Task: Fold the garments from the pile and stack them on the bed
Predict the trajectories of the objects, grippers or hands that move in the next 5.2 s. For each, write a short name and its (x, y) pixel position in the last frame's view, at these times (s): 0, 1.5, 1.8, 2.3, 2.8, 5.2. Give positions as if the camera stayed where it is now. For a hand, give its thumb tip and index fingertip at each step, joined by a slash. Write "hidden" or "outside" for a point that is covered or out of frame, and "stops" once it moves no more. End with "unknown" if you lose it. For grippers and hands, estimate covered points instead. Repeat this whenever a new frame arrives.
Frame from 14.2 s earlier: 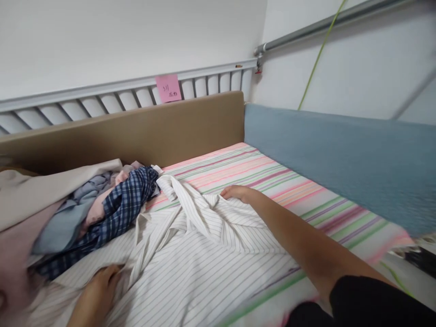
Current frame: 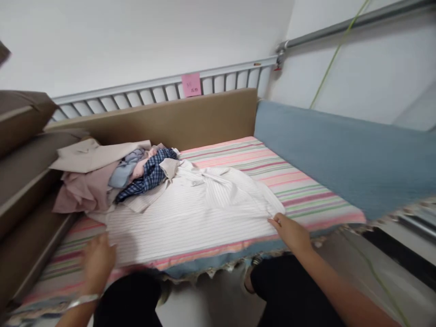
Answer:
white pinstriped shirt: (196, 211) (215, 209) (210, 209) (206, 209) (206, 200) (202, 200)
left hand: (114, 240)/(110, 234) (205, 183)/(203, 178) (210, 198)/(206, 202) (204, 201)/(202, 200) (186, 168)/(188, 164) (172, 150)/(169, 144)
right hand: (271, 219)/(276, 225) (279, 214)/(275, 214) (243, 216)/(237, 210) (240, 215)/(235, 204) stops

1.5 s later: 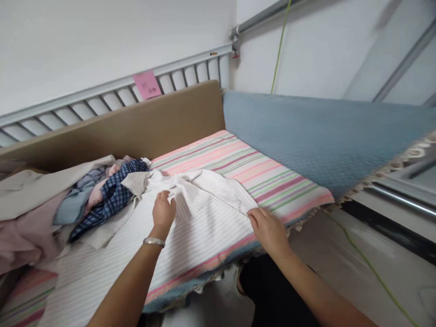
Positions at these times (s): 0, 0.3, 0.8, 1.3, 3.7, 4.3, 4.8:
white pinstriped shirt: (183, 227) (182, 225) (178, 226) (176, 215) (170, 218) (178, 219) (167, 229)
left hand: (171, 198)/(168, 192) (181, 212)/(177, 217) (175, 216)/(174, 215) (151, 183)/(155, 177) (129, 167)/(125, 159) (160, 181)/(169, 177) (163, 200)/(163, 198)
right hand: (249, 216)/(246, 217) (215, 225)/(210, 219) (213, 225)/(208, 212) (215, 223)/(207, 211) stops

